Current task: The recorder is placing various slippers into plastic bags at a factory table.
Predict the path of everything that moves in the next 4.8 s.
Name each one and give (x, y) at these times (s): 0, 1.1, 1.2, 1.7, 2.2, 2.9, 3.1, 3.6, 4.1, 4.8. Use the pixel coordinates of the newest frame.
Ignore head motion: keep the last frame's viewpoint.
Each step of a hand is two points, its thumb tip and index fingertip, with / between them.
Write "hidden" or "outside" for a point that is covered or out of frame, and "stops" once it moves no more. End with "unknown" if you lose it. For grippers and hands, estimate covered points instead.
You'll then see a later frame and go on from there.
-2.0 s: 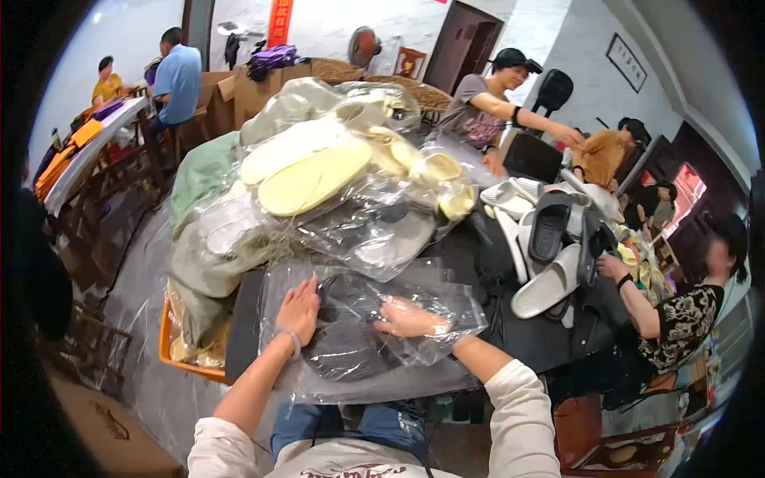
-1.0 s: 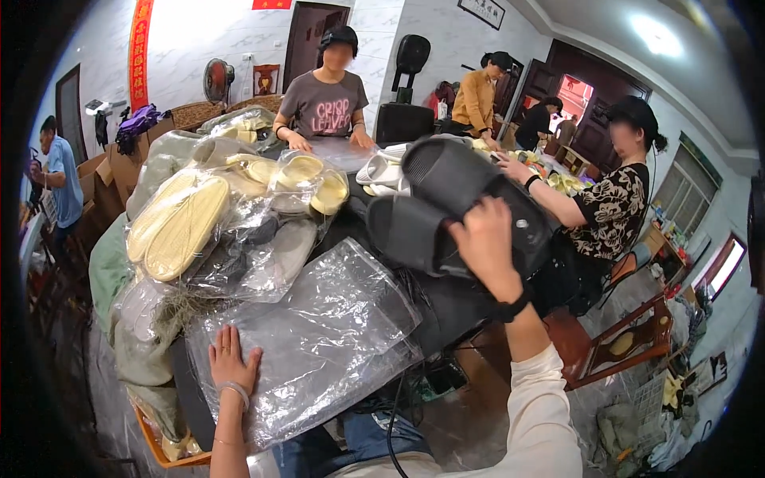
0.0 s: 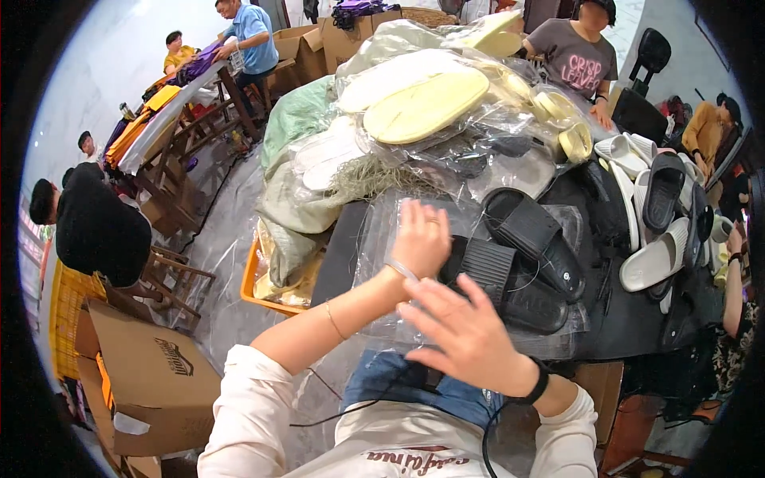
pair of black slippers: (516, 265) (516, 265) (516, 265) (516, 265) (516, 265) (518, 272) (509, 265) (499, 262) (499, 295) (576, 278)
left hand: (443, 241)/(437, 216) (437, 328)/(436, 272) (435, 342)/(435, 276) (399, 348)/(399, 305) (381, 342)/(389, 335) (428, 311)/(421, 274) (429, 308)/(423, 268) (438, 305)/(432, 267) (437, 310)/(432, 270) (421, 309)/(412, 269)
right hand: (420, 352)/(409, 304) (555, 301)/(565, 276) (536, 310)/(552, 279) (561, 347)/(574, 337) (563, 336)/(575, 322) (569, 316)/(589, 291) (536, 295)/(555, 261) (526, 276)/(525, 247) (518, 294)/(521, 274) (566, 286)/(577, 277)

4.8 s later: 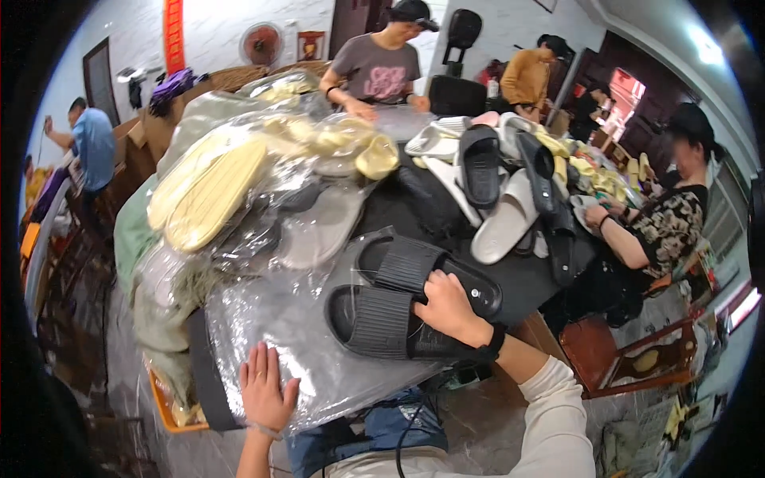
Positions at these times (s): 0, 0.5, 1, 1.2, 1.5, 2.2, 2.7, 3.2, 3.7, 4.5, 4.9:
pair of black slippers: (409, 299) (508, 152) (488, 183) stops
pair of yellow slippers: (206, 189) (206, 189) (206, 189) (206, 189) (206, 189) (206, 189) (206, 189) (206, 189) (206, 189) (242, 174) (333, 337)
clear plastic bag: (209, 191) (209, 191) (209, 191) (209, 191) (209, 191) (209, 191) (209, 191) (209, 191) (209, 191) (269, 159) (346, 330)
left hand: (296, 382)/(270, 351) (297, 381)/(272, 351) (301, 378)/(277, 349) (303, 381)/(277, 351) (285, 361)/(274, 341) (217, 277)/(196, 247) (171, 240)/(175, 211) (109, 280)/(107, 278) (175, 243)/(184, 208) (131, 167)/(148, 165) (260, 325)/(266, 323)
right hand: (418, 300)/(426, 286) (517, 139)/(521, 131) (347, 260)/(338, 260) (341, 286)/(337, 285) (345, 281)/(340, 281) (363, 271)/(364, 268) (362, 287)/(363, 276) (355, 289)/(355, 276) (361, 288)/(362, 276) (362, 289)/(361, 279) (401, 272)/(391, 266)

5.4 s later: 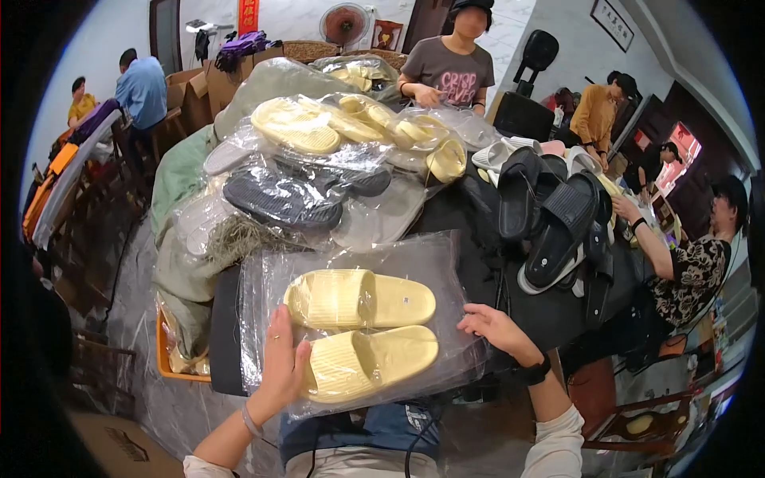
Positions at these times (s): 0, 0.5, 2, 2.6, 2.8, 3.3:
pair of yellow slippers: (361, 332) (361, 333) (493, 274) (395, 334) stops
clear plastic bag: (377, 329) (375, 328) (353, 326) (357, 317) stops
left hand: (300, 343)/(279, 307) (305, 340)/(285, 307) (336, 360)/(304, 315) (308, 319)/(294, 282) (311, 238)/(340, 212) (335, 201)/(359, 194)
right hand: (469, 319)/(464, 310) (413, 345)/(395, 315) (514, 299)/(514, 280) (391, 344)/(397, 327) (386, 344)/(393, 326) (373, 343)/(388, 335)

